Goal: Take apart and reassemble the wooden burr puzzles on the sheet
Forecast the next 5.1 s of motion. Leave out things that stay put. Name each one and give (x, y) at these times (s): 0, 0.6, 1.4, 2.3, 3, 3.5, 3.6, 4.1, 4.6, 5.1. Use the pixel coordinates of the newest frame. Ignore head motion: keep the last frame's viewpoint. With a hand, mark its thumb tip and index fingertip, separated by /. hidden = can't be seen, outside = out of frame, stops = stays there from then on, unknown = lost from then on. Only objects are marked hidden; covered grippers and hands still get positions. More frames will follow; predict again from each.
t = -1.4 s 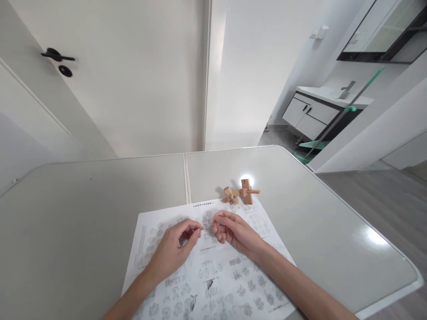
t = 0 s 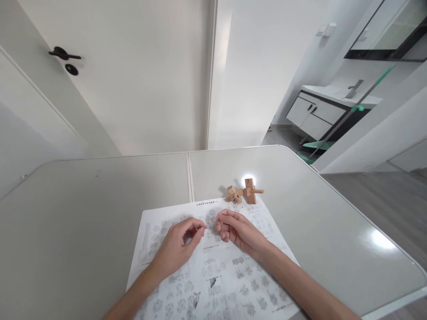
flat wooden piece with C-shaped notch: (250, 191) (250, 191) (250, 191) (253, 178) (212, 234) (211, 232) (211, 233) (206, 239) (207, 238) (208, 236)
flat wooden piece with notched slot: (255, 191) (255, 191) (255, 191) (257, 180) (204, 235) (205, 232) (205, 233) (198, 240) (201, 238) (201, 237)
flat wooden piece with closed slot: (248, 192) (248, 192) (248, 192) (255, 182) (214, 230) (213, 228) (213, 228) (208, 234) stops
left hand: (204, 230)/(206, 234) (204, 230)/(206, 234) (203, 230)/(206, 234) (204, 230)/(206, 235) (196, 224)/(187, 242) (197, 223)/(187, 240) (198, 223)/(191, 237) (215, 264)/(203, 211) (213, 259)/(209, 218) (216, 260)/(207, 216)
right hand: (219, 215)/(221, 223) (224, 210)/(225, 223) (264, 187)/(265, 186) (261, 186)/(262, 190) (222, 228)/(218, 230) (221, 226)/(217, 228) (220, 226)/(216, 227) (217, 232)/(213, 233) stops

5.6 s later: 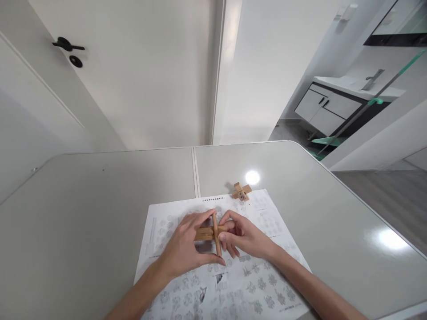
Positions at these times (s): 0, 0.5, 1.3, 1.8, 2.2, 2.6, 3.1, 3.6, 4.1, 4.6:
flat wooden piece with C-shaped notch: (217, 235) (220, 238) (224, 239) (223, 250) (224, 247) (215, 250) (212, 253) stops
flat wooden piece with notched slot: (207, 234) (210, 238) (212, 236) (213, 243) (197, 218) (196, 215) (199, 218) (206, 227) (205, 225) (189, 213)
flat wooden piece with closed slot: (222, 228) (213, 231) (213, 226) (209, 234) (202, 219) (201, 216) (205, 220) (216, 227) (220, 229) (230, 222)
left hand: (223, 265)/(216, 211) (219, 243)/(224, 214) (212, 235)/(223, 231) (214, 238)/(218, 244) (198, 212)/(204, 218) (195, 211)/(198, 214) (201, 216)/(196, 227) (209, 226)/(204, 237) (206, 223)/(201, 233) (187, 207)/(184, 221)
right hand: (219, 235)/(224, 230) (219, 235)/(219, 217) (226, 219)/(220, 224) (230, 220)/(227, 232) (228, 217)/(226, 226) (219, 226)/(218, 230) (220, 228)/(216, 222) (217, 245)/(216, 208) (219, 243)/(220, 208) (223, 244)/(228, 202)

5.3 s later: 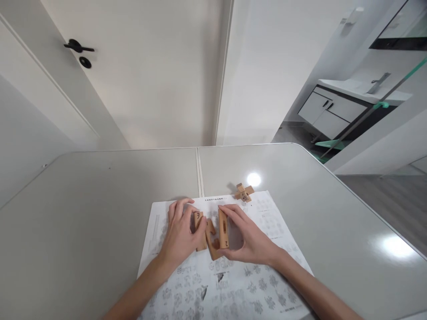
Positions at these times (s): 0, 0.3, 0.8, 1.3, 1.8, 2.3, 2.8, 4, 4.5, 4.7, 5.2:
flat wooden piece with C-shaped notch: (213, 242) (213, 242) (211, 242) (206, 232) (192, 217) (184, 213) (176, 209) stops
flat wooden piece with notched slot: (199, 230) (199, 233) (202, 247) (200, 239) (181, 226) (163, 214) (169, 218) stops
flat wooden piece with closed slot: (223, 228) (224, 233) (220, 232) (213, 224) (195, 208) (187, 203) (184, 201) stops
notched wooden block: (243, 192) (243, 192) (243, 192) (243, 192) (243, 192) (243, 192) (243, 192) (224, 212) (217, 230) (217, 232) (218, 234)
notched wooden block: (247, 191) (247, 191) (247, 191) (247, 191) (247, 191) (247, 191) (247, 191) (222, 209) (215, 230) (215, 232) (216, 234)
notched wooden block: (245, 195) (245, 195) (245, 195) (245, 195) (245, 195) (245, 195) (245, 195) (225, 206) (219, 229) (222, 231) (222, 233)
left hand: (202, 217)/(200, 219) (203, 220)/(207, 216) (226, 266)/(223, 215) (217, 234)/(216, 212) (201, 214)/(195, 198) (197, 213)/(199, 202) (217, 239)/(215, 244) (216, 233)/(208, 216) (220, 245)/(217, 217) (218, 244)/(218, 217) (222, 250)/(217, 220)
right hand: (222, 252)/(216, 209) (225, 256)/(215, 211) (220, 252)/(215, 210) (225, 233)/(217, 211) (226, 230)/(217, 215) (226, 228)/(217, 216) (232, 214)/(228, 202) (237, 210)/(235, 224) (228, 228)/(223, 229) (226, 229)/(218, 227) (226, 232)/(223, 229)

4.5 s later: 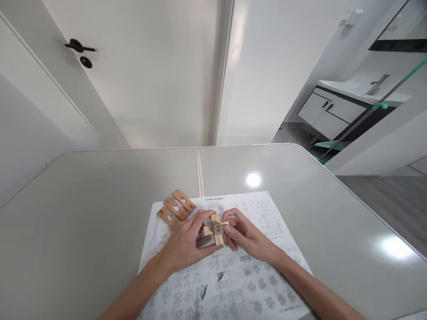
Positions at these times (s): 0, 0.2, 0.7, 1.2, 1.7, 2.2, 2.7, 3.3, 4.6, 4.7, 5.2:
notched wooden block: (217, 229) (217, 231) (217, 233) (217, 232) (216, 231) (217, 234) (216, 234) (216, 234) (215, 230) (216, 232) (227, 217)
notched wooden block: (218, 228) (221, 231) (221, 232) (222, 234) (216, 227) (221, 236) (220, 235) (219, 233) (204, 230) (208, 225) (205, 217)
left hand: (219, 245)/(217, 216) (217, 244)/(217, 216) (222, 249)/(217, 219) (220, 245)/(219, 214) (218, 244)/(219, 216) (217, 245)/(219, 220) (217, 245)/(219, 220) (221, 249)/(218, 220) (221, 252)/(217, 214) (219, 246)/(216, 214) (207, 220)/(211, 211)
right hand: (227, 228)/(223, 228) (225, 229)/(217, 227) (225, 232)/(222, 228) (225, 229)/(220, 224) (224, 232)/(221, 229) (226, 233)/(223, 231) (227, 230)/(223, 230) (226, 232)/(223, 232) (218, 243)/(215, 216) (218, 248)/(216, 214) (225, 223)/(224, 211)

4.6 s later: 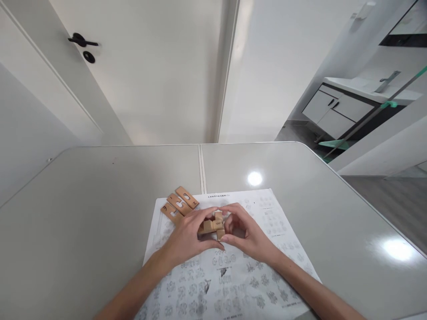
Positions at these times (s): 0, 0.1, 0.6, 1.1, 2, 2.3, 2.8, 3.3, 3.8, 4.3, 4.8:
notched wooden block: (220, 226) (221, 228) (232, 214) (228, 209) (228, 209) (228, 209) (228, 209) (220, 221) (212, 237) (211, 235) (158, 229)
notched wooden block: (212, 228) (209, 228) (213, 224) (218, 224) (222, 229) (225, 230) (236, 201) (227, 214) (218, 229) (218, 231) (165, 221)
notched wooden block: (207, 226) (211, 221) (209, 213) (209, 216) (215, 230) (213, 225) (210, 217) (206, 226) (206, 238) (204, 238) (150, 229)
left hand: (224, 249)/(220, 211) (222, 242)/(219, 211) (210, 216)/(214, 208) (212, 221)/(216, 211) (213, 231)/(227, 226) (213, 232)/(228, 228) (210, 220)/(214, 210) (214, 227)/(213, 215) (225, 250)/(224, 214) (223, 243)/(221, 217) (172, 226)/(163, 210)
right hand: (222, 240)/(219, 213) (221, 244)/(219, 210) (229, 220)/(227, 208) (223, 233)/(221, 224) (225, 232)/(225, 230) (227, 228)/(227, 228) (239, 207)/(244, 213) (231, 219)/(238, 224) (224, 233)/(226, 236) (224, 229)/(226, 235) (225, 228)/(226, 236)

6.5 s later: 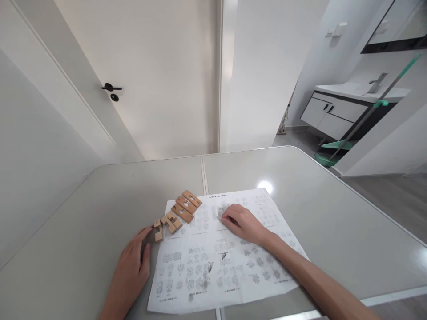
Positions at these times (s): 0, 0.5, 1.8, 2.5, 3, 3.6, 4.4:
flat wooden piece with C-shaped notch: (186, 205) (186, 205) (186, 205) (186, 205) (186, 205) (193, 209) (210, 226)
flat wooden piece with notched slot: (182, 213) (182, 213) (182, 213) (182, 213) (182, 213) (191, 218) (205, 234)
flat wooden piece with closed slot: (192, 198) (192, 198) (192, 198) (192, 198) (192, 198) (194, 198) (217, 215)
left hand: (149, 245)/(151, 230) (150, 246)/(152, 230) (151, 246)/(153, 230) (149, 247)/(152, 231) (179, 241)/(179, 223) (201, 216)/(193, 196) (220, 232)/(215, 202)

